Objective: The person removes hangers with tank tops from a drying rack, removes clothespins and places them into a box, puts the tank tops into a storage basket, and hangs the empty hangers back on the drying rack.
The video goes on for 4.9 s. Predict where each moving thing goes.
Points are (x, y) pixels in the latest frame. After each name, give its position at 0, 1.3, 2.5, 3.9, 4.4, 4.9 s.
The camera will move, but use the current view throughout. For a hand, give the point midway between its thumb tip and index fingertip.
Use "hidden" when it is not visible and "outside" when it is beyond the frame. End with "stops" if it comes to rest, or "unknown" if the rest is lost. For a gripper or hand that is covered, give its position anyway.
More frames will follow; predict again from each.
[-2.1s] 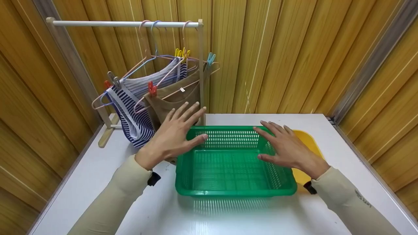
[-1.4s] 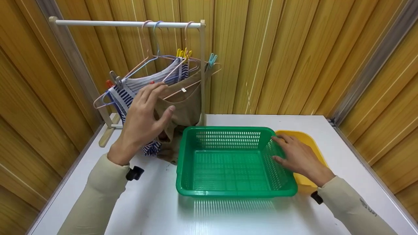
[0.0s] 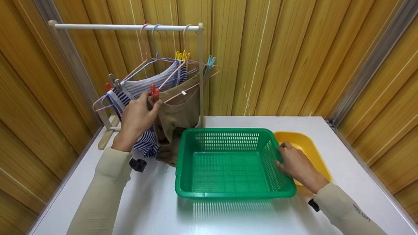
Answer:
brown tank top: (179, 116) (178, 117) (176, 113) (170, 123) (169, 125) (168, 128)
pink hanger: (184, 65) (183, 64) (172, 57) (161, 71) (160, 75) (158, 82)
light blue clothespin: (210, 62) (210, 62) (203, 45) (192, 58) (192, 63) (190, 67)
red clothespin: (155, 91) (154, 93) (146, 97) (134, 117) (131, 127) (128, 135)
left hand: (161, 100) (160, 102) (154, 103) (143, 122) (140, 132) (137, 141)

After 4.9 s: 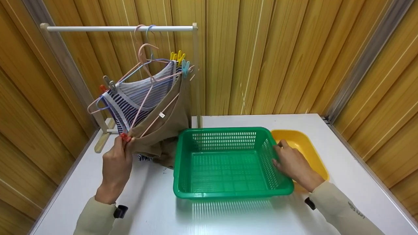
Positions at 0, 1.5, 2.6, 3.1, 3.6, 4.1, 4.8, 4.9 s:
brown tank top: (166, 129) (164, 131) (175, 135) (189, 136) (199, 133) (209, 130) (209, 125) (208, 122)
pink hanger: (153, 83) (143, 94) (176, 95) (200, 93) (216, 92) (230, 91) (230, 81) (228, 78)
light blue clothespin: (185, 67) (179, 68) (217, 74) (242, 76) (257, 77) (271, 78) (274, 70) (273, 64)
red clothespin: (125, 138) (116, 157) (138, 155) (156, 150) (168, 146) (178, 143) (176, 135) (174, 133)
left hand: (134, 143) (125, 156) (147, 154) (165, 149) (176, 147) (186, 145) (185, 138) (183, 135)

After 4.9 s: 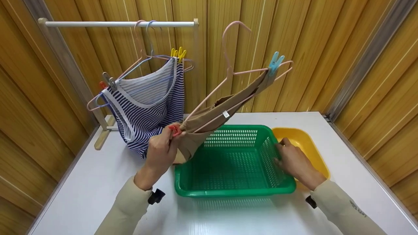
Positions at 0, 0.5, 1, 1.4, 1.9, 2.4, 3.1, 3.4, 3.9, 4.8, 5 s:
brown tank top: (209, 120) (207, 112) (206, 109) (208, 110) (219, 126) (218, 137) (210, 142) stops
pink hanger: (230, 75) (217, 59) (213, 53) (216, 52) (233, 77) (238, 98) (239, 118) (240, 120) (235, 124) stops
light blue clothespin: (276, 62) (265, 44) (262, 37) (270, 36) (284, 74) (277, 102) (272, 126) stops
red clothespin: (175, 131) (165, 120) (162, 116) (163, 116) (177, 123) (187, 129) (192, 139) (192, 142) (189, 148) stops
left hand: (184, 133) (175, 125) (172, 121) (174, 122) (187, 130) (194, 137) (197, 148) (197, 149) (195, 154) (193, 157) (194, 158)
right hand: (276, 155) (277, 154) (278, 152) (278, 152) (277, 152) (277, 152) (277, 152) (277, 152) (277, 152) (279, 133) (277, 128)

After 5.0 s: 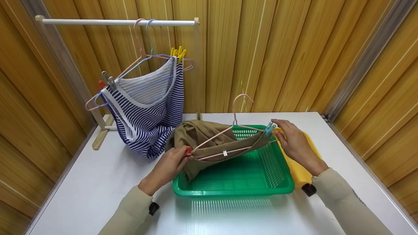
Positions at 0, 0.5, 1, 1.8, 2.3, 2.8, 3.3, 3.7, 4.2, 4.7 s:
light blue clothespin: (270, 128) (269, 129) (270, 130) (270, 132) (272, 131) (272, 130) (286, 124) (295, 132) (292, 152) hidden
right hand: (277, 128) (276, 126) (276, 126) (277, 132) (279, 130) (282, 127) (293, 122) (299, 130) (296, 148) (297, 141)

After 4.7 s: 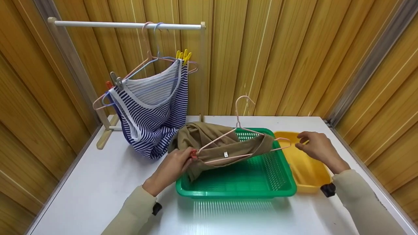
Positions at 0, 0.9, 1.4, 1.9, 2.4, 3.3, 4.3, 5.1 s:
brown tank top: (210, 146) (210, 146) (195, 140) (201, 133) (200, 132) (198, 132) (205, 144) (208, 145)
pink hanger: (238, 128) (238, 128) (238, 127) (238, 128) (239, 128) (242, 129) (225, 139) (242, 130)
red clothespin: (193, 154) (194, 153) (194, 154) (194, 155) (195, 152) hidden (232, 135) (279, 129)
right hand: (299, 144) (254, 132) (209, 147) (195, 160) (197, 156) (198, 156) (236, 138) (283, 134)

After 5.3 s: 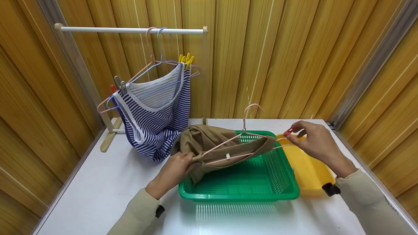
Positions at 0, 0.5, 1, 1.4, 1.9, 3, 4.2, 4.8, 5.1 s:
red clothespin: (288, 132) (297, 140) (302, 158) (304, 164) (297, 181) (297, 181) (297, 181) (297, 181) hidden
right hand: (292, 136) (300, 145) (303, 163) (306, 169) (301, 154) (268, 145) (279, 143) (285, 141) (285, 141)

